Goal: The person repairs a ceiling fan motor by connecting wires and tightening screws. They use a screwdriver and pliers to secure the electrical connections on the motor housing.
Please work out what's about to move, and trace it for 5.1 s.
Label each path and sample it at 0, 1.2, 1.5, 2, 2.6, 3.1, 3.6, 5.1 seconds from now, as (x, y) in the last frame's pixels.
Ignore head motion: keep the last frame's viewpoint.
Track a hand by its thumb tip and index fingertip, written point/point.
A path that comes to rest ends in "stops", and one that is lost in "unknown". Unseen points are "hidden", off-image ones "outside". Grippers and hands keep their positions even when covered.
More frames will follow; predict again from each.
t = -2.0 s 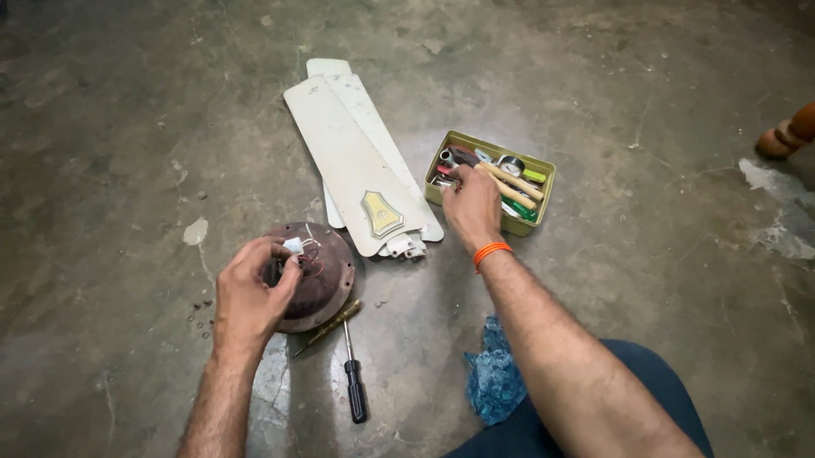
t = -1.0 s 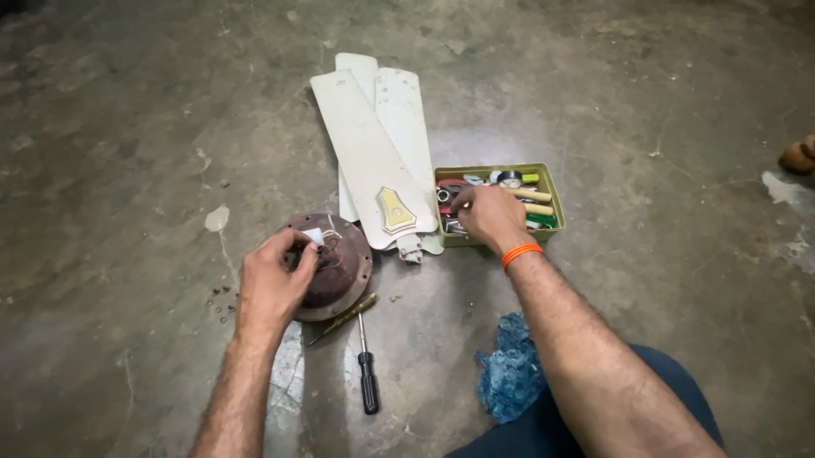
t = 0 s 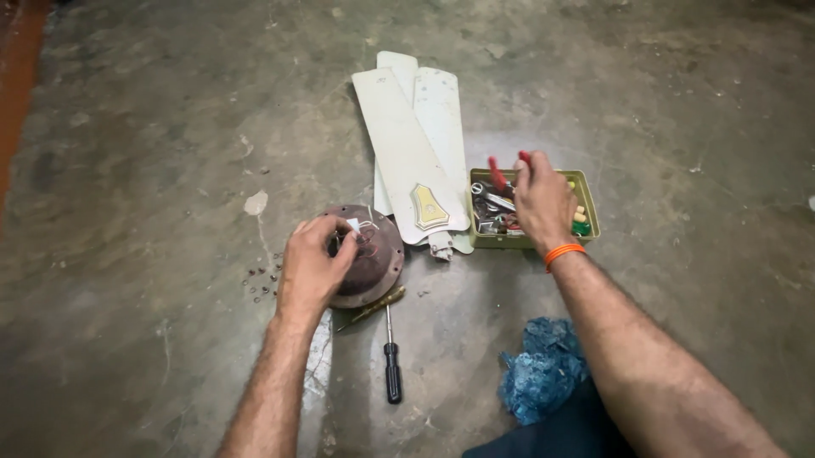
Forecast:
red-handled pliers: (509, 176) (375, 254) (397, 221) (387, 213) (378, 246) stops
left hand: (353, 236)/(346, 228) (361, 224)/(368, 221) (343, 228)/(343, 221) (368, 243)/(375, 232) (360, 233)/(369, 237) (367, 238)/(374, 237) (363, 241)/(367, 233) (361, 234)/(367, 231)
right hand: (520, 164)/(526, 162) (389, 262)/(379, 206) (401, 227)/(406, 241) (401, 226)/(389, 225) (381, 250)/(386, 212) (386, 261)/(390, 226) (386, 261)/(388, 220) (374, 253)/(386, 225)

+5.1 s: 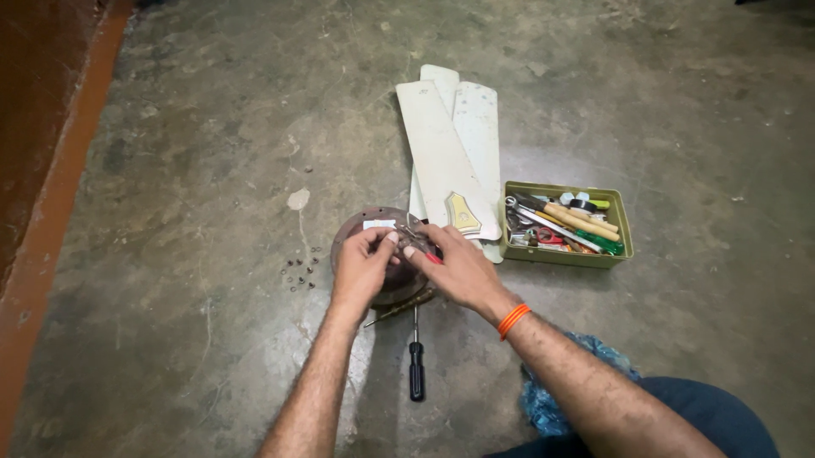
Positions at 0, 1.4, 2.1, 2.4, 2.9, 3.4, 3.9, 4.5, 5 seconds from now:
red-handled pliers: (422, 246) (425, 281) (422, 282) (420, 282) (432, 279) (454, 256) (427, 250) (401, 235) (461, 196)
left hand: (395, 236)/(401, 233) (397, 240)/(399, 232) (397, 242)/(404, 229) (397, 244)/(405, 235) (386, 254)/(403, 232) (395, 244)/(394, 237) (407, 226)/(406, 216) (395, 216)/(391, 202) (375, 255)/(375, 240)
right hand: (408, 255)/(420, 229) (409, 240)/(407, 230) (415, 246)/(408, 232) (412, 246)/(403, 231) (418, 243)/(412, 235) (427, 226)/(431, 239) (431, 241)/(422, 227) (384, 285)/(410, 191) (466, 209)/(445, 186)

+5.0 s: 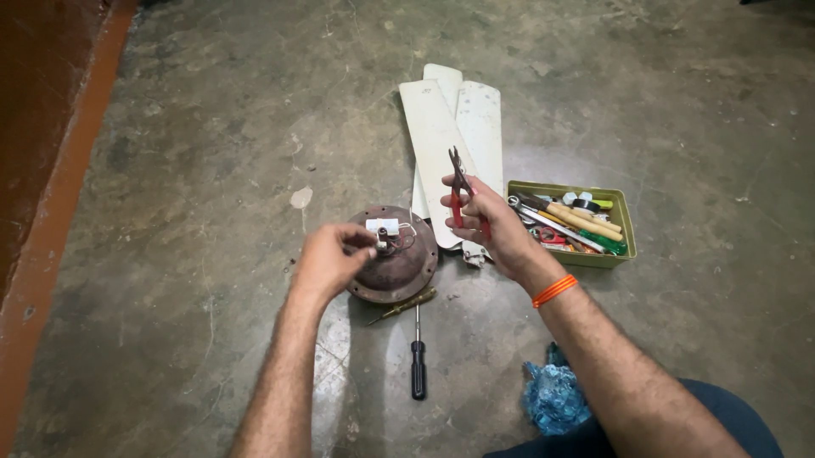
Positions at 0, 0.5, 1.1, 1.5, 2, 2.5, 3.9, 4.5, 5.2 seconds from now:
red-handled pliers: (462, 193) (452, 193) (442, 198) (435, 209) (429, 217) (423, 235) (421, 232) (418, 237) (483, 196)
left hand: (376, 253)/(376, 237) (399, 252)/(392, 242) (377, 222)/(375, 220) (357, 213)/(357, 214) (377, 222)/(370, 202) (384, 223)/(386, 215) (387, 226)/(391, 220) stops
right hand: (468, 206)/(447, 183) (457, 207)/(438, 192) (444, 221)/(429, 195) (438, 231)/(428, 199) (431, 239)/(424, 202) (428, 258)/(417, 211) (419, 255)/(420, 211) (416, 254)/(419, 213) (474, 213)/(487, 190)

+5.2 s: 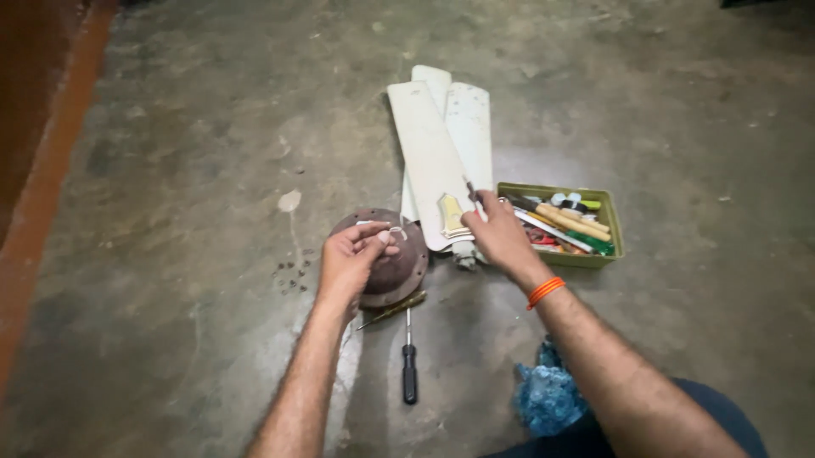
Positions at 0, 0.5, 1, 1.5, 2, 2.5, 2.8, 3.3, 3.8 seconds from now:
red-handled pliers: (478, 200) (438, 220) (439, 315) (451, 339) stops
left hand: (385, 235)/(389, 227) (387, 232)/(389, 231) (383, 235)/(384, 230) (380, 240)/(379, 236) (382, 241)/(383, 238) (386, 247)/(385, 237) (383, 252)/(385, 238) stops
right hand: (469, 216)/(481, 193) (444, 241)/(440, 215) (449, 331)/(441, 306) (434, 287)/(438, 280) (404, 249)/(403, 240) (406, 242)/(401, 235) (401, 247)/(398, 233) (399, 254)/(393, 241) (400, 255)/(395, 229)

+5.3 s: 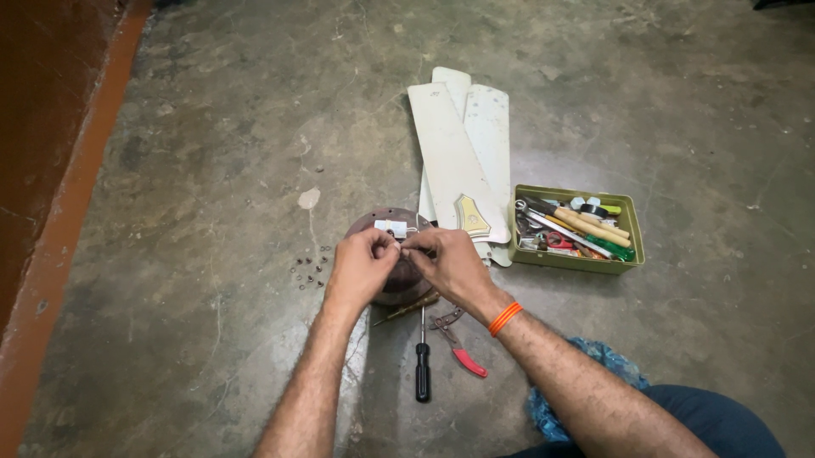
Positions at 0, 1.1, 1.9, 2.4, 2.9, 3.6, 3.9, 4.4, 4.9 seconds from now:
left hand: (396, 244)/(391, 243) (396, 251)/(399, 240) (385, 254)/(400, 240) (398, 243)/(394, 237) (378, 249)/(398, 235) (397, 243)/(398, 240) (384, 248)/(398, 235) (398, 248)/(396, 243) (384, 248)/(396, 234)

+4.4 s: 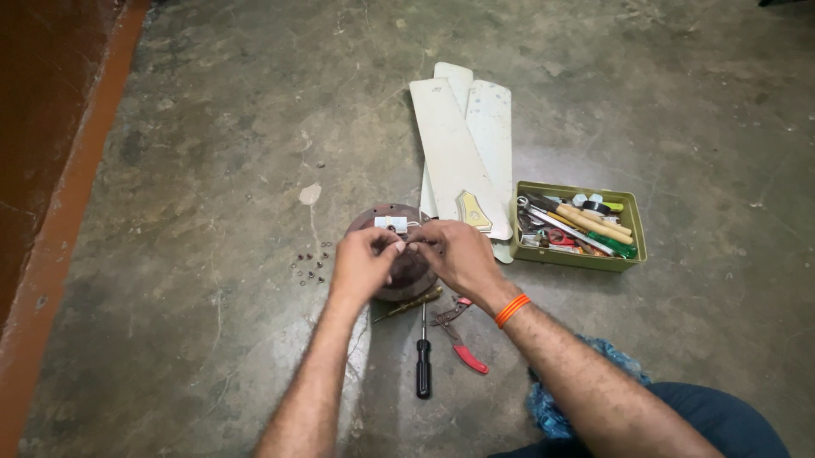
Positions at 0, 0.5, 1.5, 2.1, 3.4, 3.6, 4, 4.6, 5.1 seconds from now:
left hand: (401, 246)/(399, 242) (387, 246)/(399, 232) (393, 240)/(398, 240) (392, 244)/(396, 238) (376, 229)/(374, 224) (377, 242)/(375, 226) (382, 246)/(380, 230) (383, 249)/(383, 235) (385, 249)/(383, 237)

